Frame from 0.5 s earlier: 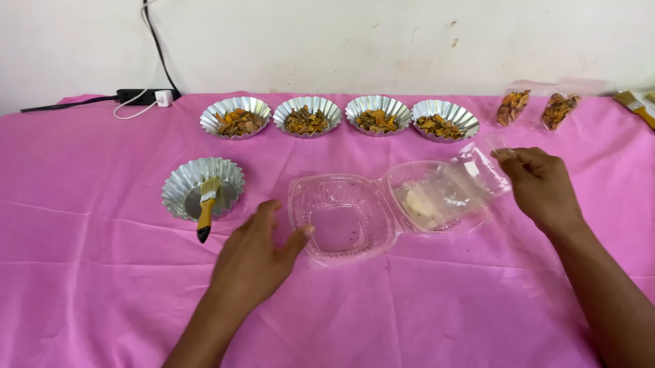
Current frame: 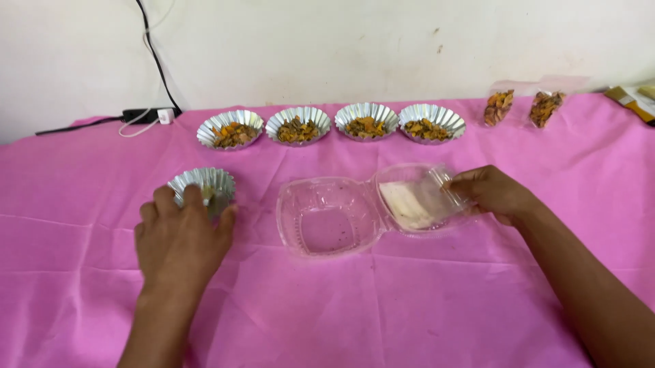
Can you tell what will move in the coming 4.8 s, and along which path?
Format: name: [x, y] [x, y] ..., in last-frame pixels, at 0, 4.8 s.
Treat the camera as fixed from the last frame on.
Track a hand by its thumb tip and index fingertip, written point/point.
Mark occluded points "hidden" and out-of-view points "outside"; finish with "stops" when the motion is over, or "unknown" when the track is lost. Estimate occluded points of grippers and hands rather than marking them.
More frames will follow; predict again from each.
left hand: [237, 212]/[195, 198] [248, 261]/[247, 268]

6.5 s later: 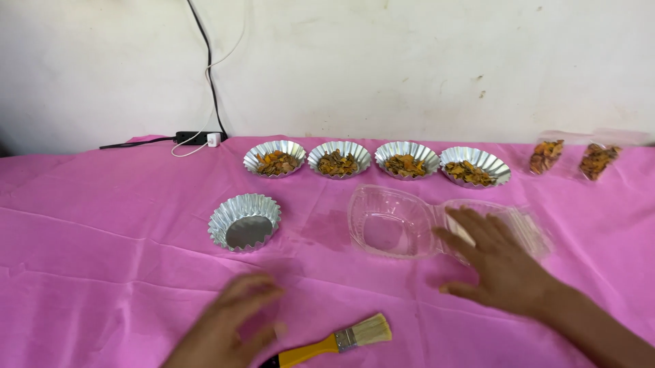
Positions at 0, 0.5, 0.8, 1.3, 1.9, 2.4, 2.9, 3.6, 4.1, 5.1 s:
yellow-handled paintbrush: [322, 347] [322, 347] [322, 347] [322, 347] [331, 347] [261, 328] [313, 225] [185, 320] [333, 236] [360, 263]
fluted metal tin of dried turmeric slices: [274, 159] [280, 156] [279, 153] [291, 192] [417, 316] [409, 311] [407, 312] [407, 314] stops
orange dried turmeric slice: hidden hidden hidden hidden [402, 288] [396, 283] [392, 282] [389, 284] [392, 283] [406, 272]
round pale dried turmeric slice: hidden hidden hidden hidden [418, 346] [410, 341] stops
left hand: [285, 329]/[287, 292] [269, 172]/[272, 168] [278, 174]/[282, 175] [250, 238]/[269, 232] [349, 359]/[373, 324] [244, 350]/[236, 329] [293, 179]/[290, 184] [169, 301]/[163, 289] [308, 204]/[339, 215] [370, 259]/[383, 253]
right hand: [437, 288]/[431, 229] [423, 308]/[422, 284] [424, 298]/[423, 275] [434, 266]/[425, 240] outside/[432, 282] outside/[426, 301] [440, 314]/[431, 278] [433, 291]/[428, 271] [409, 286]/[416, 287] [422, 272]/[410, 267]

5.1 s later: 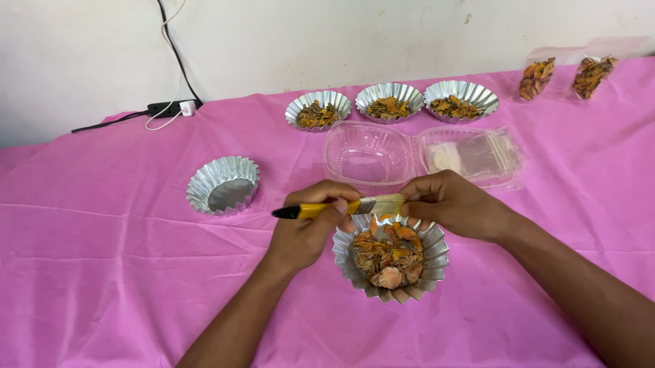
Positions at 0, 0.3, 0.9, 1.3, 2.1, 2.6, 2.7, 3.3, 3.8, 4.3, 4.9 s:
yellow-handled paintbrush: [336, 209] [340, 218] [330, 229] [342, 232] [324, 224] [325, 226] [335, 237] [340, 241] [333, 236] [327, 239] [332, 237]
orange dried turmeric slice: [389, 214] [393, 207] [387, 210] [393, 201] [393, 191] [385, 206] [389, 198] [384, 195] [393, 190] stops
left hand: [344, 203]/[358, 195] [367, 213]/[369, 196] [367, 211]/[371, 201] [369, 219]/[378, 214] [363, 209]/[364, 200] [366, 202]/[372, 185] [370, 220]/[379, 205] [374, 216]/[384, 209] [367, 209]/[372, 201] [366, 207]/[367, 204] [368, 212]/[375, 206]
right hand: [404, 211]/[393, 208] [405, 208]/[393, 200] [394, 202]/[384, 199] [398, 199]/[387, 194] [400, 195]/[380, 181] [390, 204]/[368, 187] [395, 202]/[373, 186] [400, 198]/[380, 181] [397, 194]/[378, 181] stops

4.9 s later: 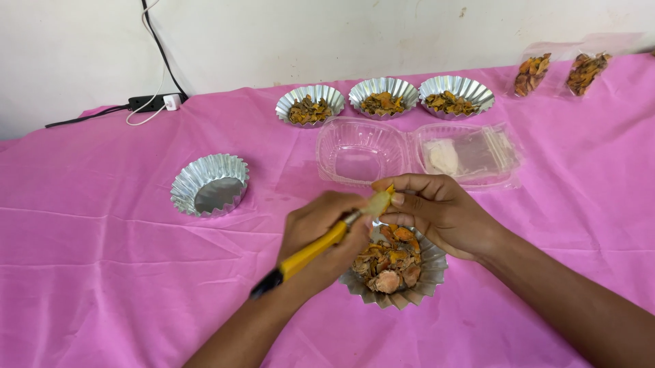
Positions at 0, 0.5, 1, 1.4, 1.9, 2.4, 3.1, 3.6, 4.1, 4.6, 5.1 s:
yellow-handled paintbrush: [323, 243] [315, 242] [320, 254] [330, 250] [313, 245] [311, 251] [319, 246] [314, 252] [312, 255] [342, 253] [299, 236]
orange dried turmeric slice: [388, 195] [378, 219] [389, 194] [379, 200] [381, 255] [361, 263] [374, 219] [378, 202] [379, 199] [381, 198] [382, 213]
left hand: [362, 217]/[370, 211] [360, 212]/[364, 197] [356, 225]/[368, 211] [357, 226]/[370, 214] [357, 214]/[364, 203] [351, 224]/[359, 213] [351, 225]/[354, 223] [351, 217]/[358, 202] [351, 215]/[353, 212] [362, 224]/[363, 224] [357, 221]/[364, 211]
right hand: [391, 197]/[371, 187] [383, 220]/[359, 210] [399, 195]/[379, 189] [390, 202]/[374, 199] [387, 207]/[378, 207] [367, 274]/[374, 269] [382, 214]/[372, 215] [384, 208]/[379, 209] [382, 204]/[379, 203] [383, 204]/[381, 207] [384, 217]/[375, 217]

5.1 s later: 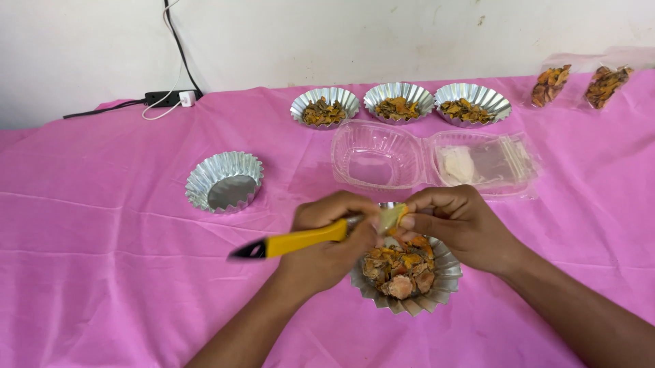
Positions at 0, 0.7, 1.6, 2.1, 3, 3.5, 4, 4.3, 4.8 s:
yellow-handled paintbrush: [317, 236] [328, 241] [335, 242] [345, 243] [349, 251] [364, 254] [330, 245] [346, 247] [328, 250]
orange dried turmeric slice: [400, 217] [410, 161] [385, 164] stops
thin dried turmeric slice: hidden hidden hidden [400, 214] [412, 206] [409, 207] [409, 214] [410, 210] [394, 162]
left hand: [376, 224]/[384, 214] [363, 224]/[371, 222] [352, 217]/[356, 217] [375, 238]/[372, 235] [375, 224]/[384, 218] [379, 250]/[376, 250] [376, 232]/[385, 227] [379, 241]/[381, 244] [359, 219]/[369, 211]
right hand: [401, 221]/[392, 221] [414, 157]/[415, 168] [390, 226]/[389, 226] [400, 227]/[395, 235] [412, 211]/[403, 219] [413, 212]/[403, 214] [406, 228]/[391, 228] [413, 219]/[400, 220] [401, 156]/[401, 170]

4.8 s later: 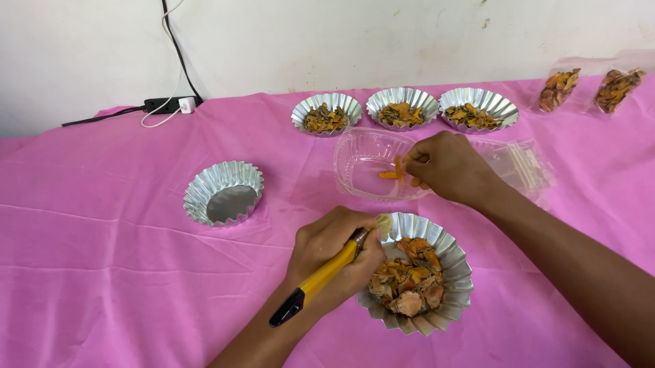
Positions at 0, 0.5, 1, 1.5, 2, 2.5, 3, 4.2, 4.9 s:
yellow-handled paintbrush: [332, 268] [335, 271] [339, 270] [356, 270] [372, 285] [319, 249] [333, 247] [324, 260] [352, 276]
thin dried turmeric slice: [399, 171] [391, 183] stops
small brownish dried turmeric slice: hidden hidden [402, 231] [413, 240] [416, 236] [421, 247] [425, 246] [389, 186] [389, 186]
round pale dried turmeric slice: [408, 303] [408, 303] [408, 303] [408, 303] [408, 303] [408, 303] [408, 303] [404, 301] [407, 238]
left hand: [364, 235]/[375, 227] [364, 234]/[371, 227] [373, 238]/[376, 233] [387, 252]/[390, 252] [381, 260]/[391, 263] [385, 242]/[391, 236] [394, 253]/[396, 253] [356, 229]/[358, 229] [373, 252]/[376, 260]
right hand: [406, 165]/[406, 179] [422, 243]/[423, 245] [407, 234]/[400, 230] [415, 236]/[414, 217] [420, 233]/[428, 217] [424, 257]/[429, 246] [426, 253]/[438, 246] [409, 301]/[403, 295] [416, 240]/[411, 236]

